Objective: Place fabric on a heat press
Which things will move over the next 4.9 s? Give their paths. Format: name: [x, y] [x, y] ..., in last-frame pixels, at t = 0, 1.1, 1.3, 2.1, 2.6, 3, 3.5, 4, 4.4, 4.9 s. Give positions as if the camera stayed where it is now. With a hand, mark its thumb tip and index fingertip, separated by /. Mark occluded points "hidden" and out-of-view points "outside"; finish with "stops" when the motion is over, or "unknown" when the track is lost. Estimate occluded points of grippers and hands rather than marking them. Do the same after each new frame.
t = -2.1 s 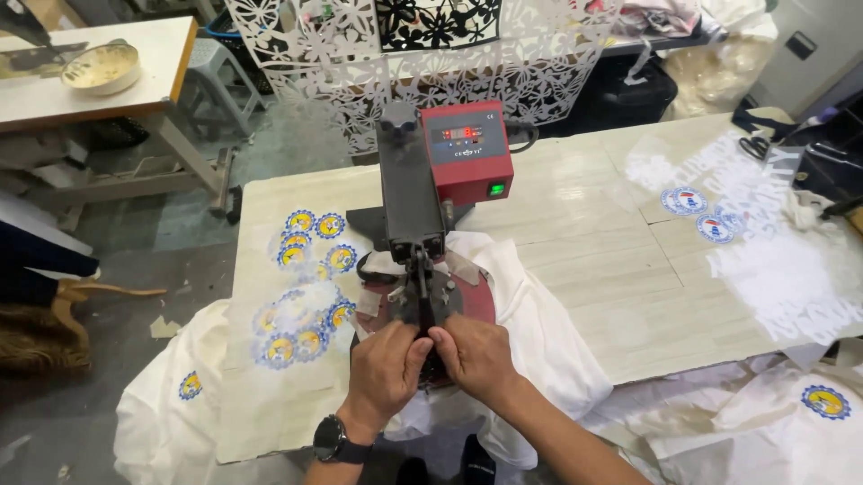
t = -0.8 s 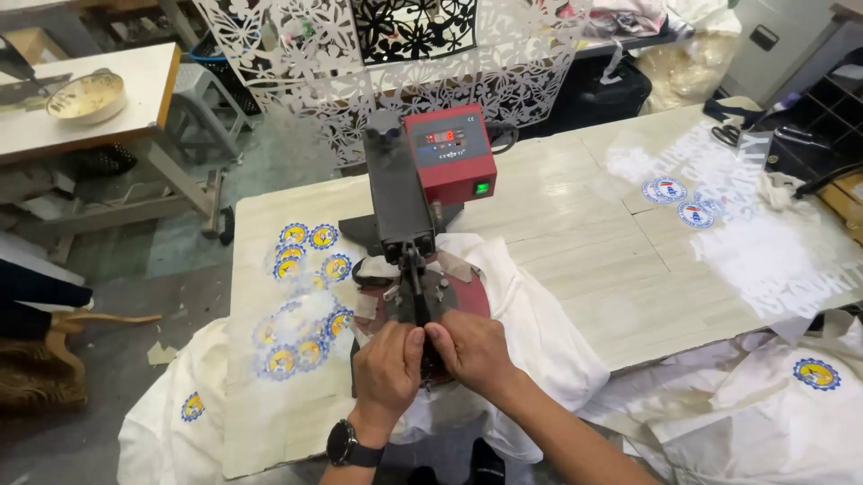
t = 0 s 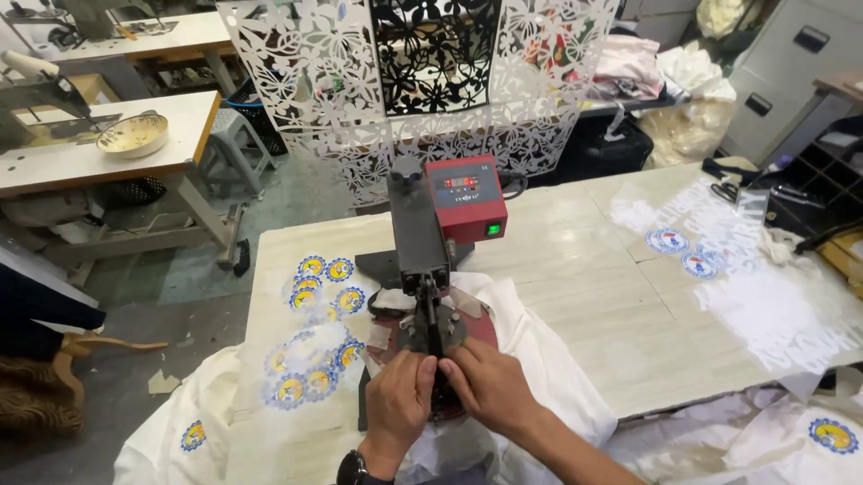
black and red heat press swing head with handle: [427, 283] [431, 286] [441, 283] [426, 288] [425, 253] [433, 253] [443, 269] [475, 204] [458, 174] [458, 174]
white shirt with pocket logo: [539, 370] [539, 370] [539, 370] [539, 370] [539, 370] [539, 370] [539, 370] [539, 370] [478, 361] [490, 356]
left hand: [430, 361]/[428, 374] [424, 366]/[417, 380] [430, 378]/[422, 364] [439, 462]/[420, 385] [360, 110]/[359, 108] [378, 117]/[389, 132] [387, 138]/[392, 165] [372, 298]/[365, 309] [399, 308]/[382, 333] [409, 300]/[414, 304]
right hand: [444, 362]/[449, 364] [456, 228]/[473, 214] [454, 353]/[457, 343] [461, 423]/[457, 390] [408, 81]/[417, 122] [368, 125]/[388, 123] [346, 223]/[398, 134] [440, 150]/[434, 110] [495, 274]/[520, 268] [555, 321]/[554, 305]

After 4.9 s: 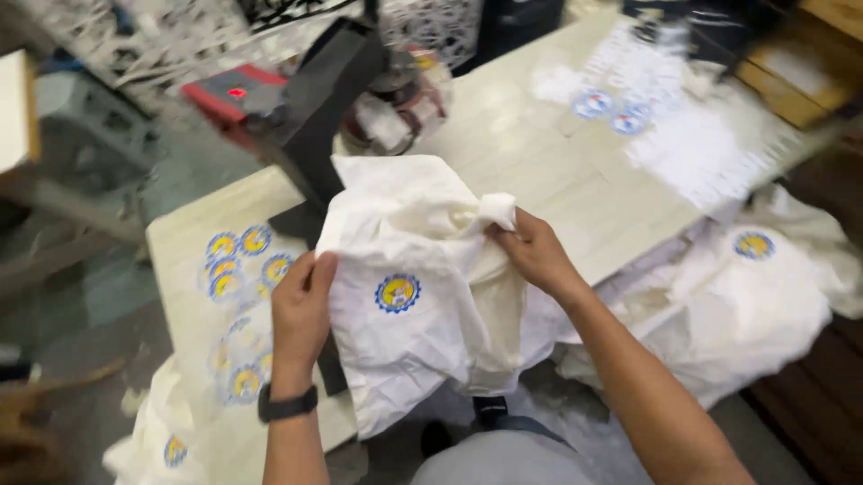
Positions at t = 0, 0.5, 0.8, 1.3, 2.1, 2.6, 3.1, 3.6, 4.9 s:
white shirt with pocket logo: [425, 296] [616, 320] [818, 247] [793, 270] [750, 279] [700, 293] stops
white shirt with pocket logo: [155, 445] [155, 445] [155, 445] [155, 445] [155, 445] [155, 445] [155, 445] [155, 445] outside
left hand: [327, 260]/[335, 261] [501, 255]/[501, 261] [697, 167]/[685, 170] [727, 322]/[739, 300] [661, 308]/[691, 304] [595, 355]/[596, 345] [249, 420]/[249, 419] [168, 437]/[167, 429] outside
right hand: [489, 228]/[486, 210] [678, 336]/[658, 317] outside/[845, 256] outside [780, 293]/[829, 288] [839, 306]/[830, 322] [312, 382]/[337, 392] [238, 467]/[260, 462] outside

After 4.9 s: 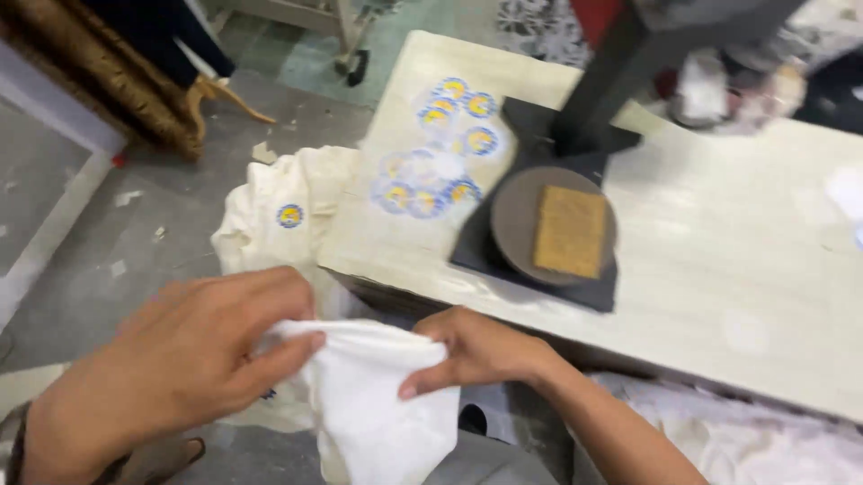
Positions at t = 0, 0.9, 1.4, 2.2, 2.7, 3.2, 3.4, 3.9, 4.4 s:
white shirt with pocket logo: [378, 397] [684, 267] [602, 254] [602, 254] [602, 251] [612, 240] [609, 239] [613, 235] [612, 245]
left hand: [316, 343]/[287, 339] [537, 221]/[529, 204] [523, 176]/[522, 176] [513, 176]/[515, 174] [583, 210]/[580, 214] [516, 176]/[529, 164] [540, 206]/[552, 186] [509, 215]/[492, 183] [496, 243]/[475, 264]
right hand: [407, 397]/[424, 373] [754, 172]/[763, 161] [612, 228]/[628, 230] [620, 185]/[624, 198] [600, 196]/[608, 204] [607, 195]/[617, 189] [584, 213]/[579, 200] [629, 236]/[635, 235] [636, 244]/[636, 274]

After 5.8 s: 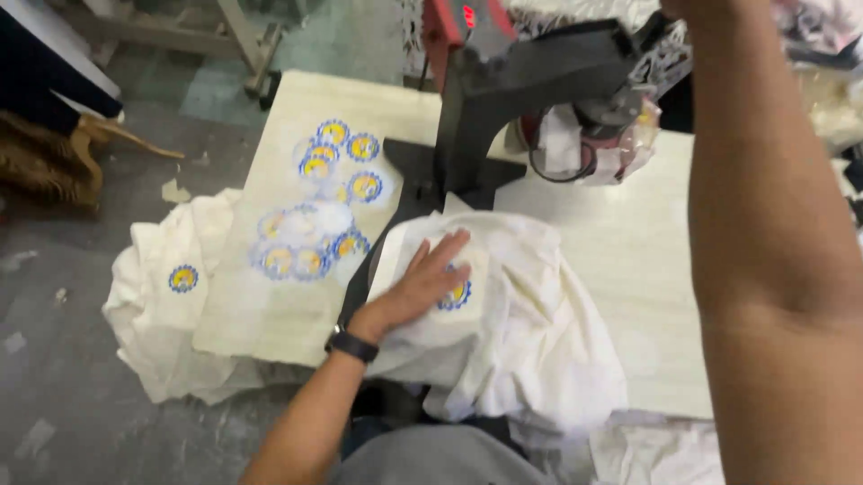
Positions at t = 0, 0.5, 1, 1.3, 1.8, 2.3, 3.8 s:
black and red heat press swing head with handle: hidden hidden [419, 243] [458, 229] [488, 214] [469, 225] [500, 204]
white shirt with pocket logo: [499, 317] [546, 351] stops
left hand: [470, 273]/[467, 240] [408, 140]/[442, 133] [239, 161]/[404, 278] [445, 369]/[401, 376] [440, 327]/[417, 320] [460, 310]/[426, 313] [435, 308]/[420, 317]

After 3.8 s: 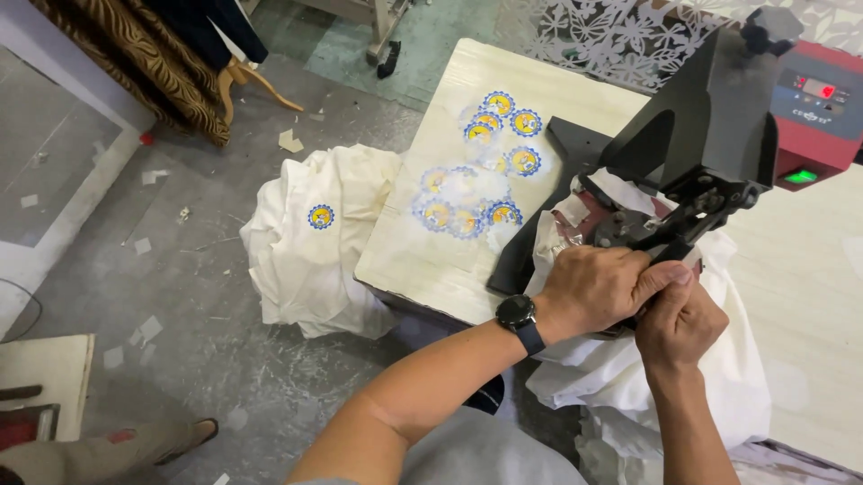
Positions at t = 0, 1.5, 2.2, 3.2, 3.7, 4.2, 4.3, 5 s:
black and red heat press swing head with handle: [715, 195] [650, 202] [649, 198] [647, 196] [644, 193] [651, 188] [654, 190] [670, 191]
left hand: [676, 277]/[628, 286] [681, 270]/[634, 293] [679, 268]/[633, 292] [677, 267]/[630, 292] [673, 265]/[626, 292] [659, 270]/[618, 285] [661, 271]/[617, 286] [629, 315]/[632, 313]
right hand: [691, 274]/[655, 308] [669, 274]/[653, 311] [668, 274]/[653, 310] [667, 273]/[652, 310] [661, 272]/[650, 306] [820, 144]/[812, 109] [816, 136]/[807, 108] [665, 340]/[663, 325]

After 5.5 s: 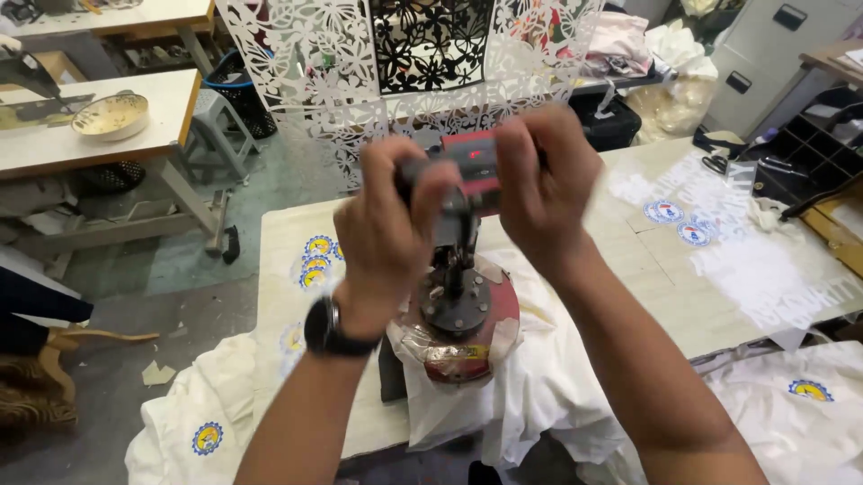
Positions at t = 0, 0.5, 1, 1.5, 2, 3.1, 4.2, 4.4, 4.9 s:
black and red heat press swing head with handle: [452, 242] [447, 234] [498, 200] [455, 143] [455, 143] [455, 143] [455, 143] hidden hidden
white shirt with pocket logo: [526, 370] [526, 370] [524, 321] [527, 321] [613, 314] [853, 409] hidden hidden hidden
left hand: [441, 179]/[411, 158] [368, 101]/[396, 124] [404, 273]/[405, 304] [425, 265]/[421, 275] [545, 244]/[548, 257] [765, 449]/[775, 437] [481, 419]/[489, 411] [268, 432]/[278, 421] [187, 432]/[179, 431]
right hand: [515, 126]/[513, 151] [360, 129]/[426, 92] [476, 128]/[470, 80] [523, 249]/[543, 242] [636, 312]/[623, 305] outside [493, 376]/[493, 379] [367, 449]/[367, 446] [302, 447]/[314, 446]

